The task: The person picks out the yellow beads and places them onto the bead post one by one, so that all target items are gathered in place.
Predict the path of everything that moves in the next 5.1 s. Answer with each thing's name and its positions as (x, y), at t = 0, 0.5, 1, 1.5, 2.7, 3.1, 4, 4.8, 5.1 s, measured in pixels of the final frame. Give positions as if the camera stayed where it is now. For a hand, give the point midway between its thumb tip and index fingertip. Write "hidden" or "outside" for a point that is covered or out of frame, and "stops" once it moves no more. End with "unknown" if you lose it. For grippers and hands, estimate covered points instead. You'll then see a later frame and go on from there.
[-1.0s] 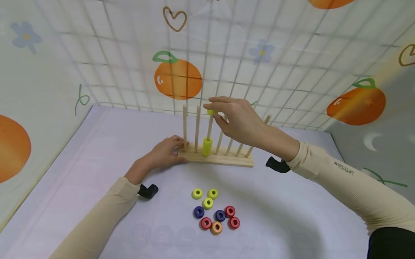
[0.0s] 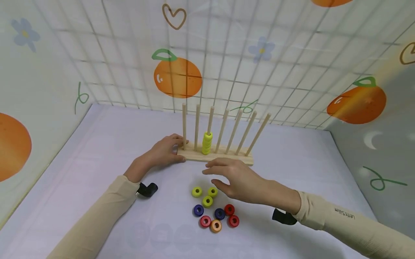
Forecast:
yellow bead: (212, 191) (212, 191) (213, 194) (214, 191) (219, 178) (218, 174) (223, 161) (223, 151) (223, 144)
right hand: (206, 179) (211, 196) (208, 196) (210, 193) (215, 179) (215, 174) (221, 161) (222, 150) (221, 144)

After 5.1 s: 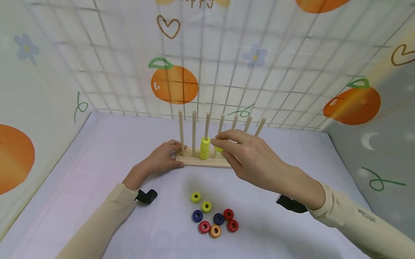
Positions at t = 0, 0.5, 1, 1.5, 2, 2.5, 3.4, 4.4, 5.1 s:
yellow bead: (219, 148) (215, 140) (214, 131) (212, 121) (208, 116) (207, 116) (204, 136) stops
right hand: (217, 148) (212, 140) (210, 131) (208, 120) (204, 114) (203, 115) (201, 153) (199, 208) (200, 209)

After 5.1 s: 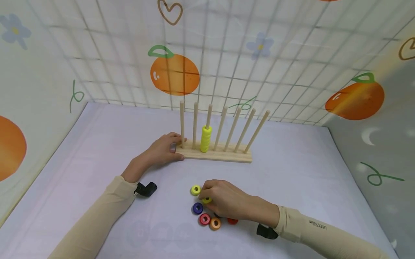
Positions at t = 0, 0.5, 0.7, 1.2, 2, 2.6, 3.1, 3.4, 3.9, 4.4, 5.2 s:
yellow bead: (207, 199) (209, 197) (211, 194) (216, 186) (221, 172) (221, 179) (222, 169) (223, 163) (222, 146) (219, 132) (215, 111)
right hand: (200, 203) (204, 200) (206, 196) (210, 189) (215, 175) (215, 181) (217, 173) (217, 165) (215, 149) (211, 135) (208, 112)

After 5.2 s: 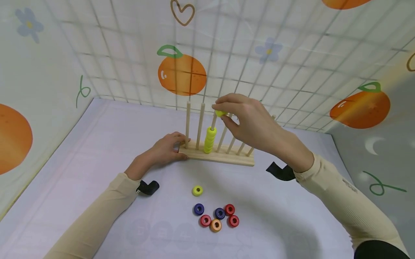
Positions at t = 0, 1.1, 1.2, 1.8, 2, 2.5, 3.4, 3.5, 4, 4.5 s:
yellow bead: (220, 112) (213, 125) stops
yellow bead: (198, 190) (198, 190) (198, 190) (198, 190) (198, 190) (196, 188) (199, 187) (200, 186) (202, 186) (205, 182)
right hand: (216, 114) (212, 113) (209, 119) (193, 175) (192, 188) (194, 199) (196, 192) (197, 190) (199, 186) (202, 181)

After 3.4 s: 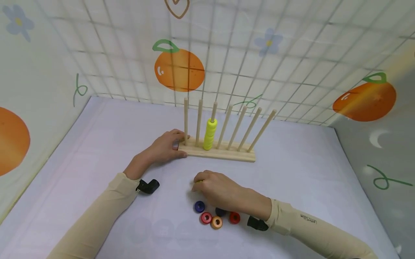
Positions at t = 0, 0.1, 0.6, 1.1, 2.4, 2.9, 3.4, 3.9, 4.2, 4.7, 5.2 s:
yellow bead: (199, 185) (199, 185) (201, 184) (204, 180) (206, 169) (209, 164) hidden hidden hidden (214, 115) (214, 108)
right hand: (196, 190) (196, 188) (199, 184) (201, 180) (202, 168) (206, 162) (209, 153) (210, 132) (208, 127) (210, 113) (210, 105)

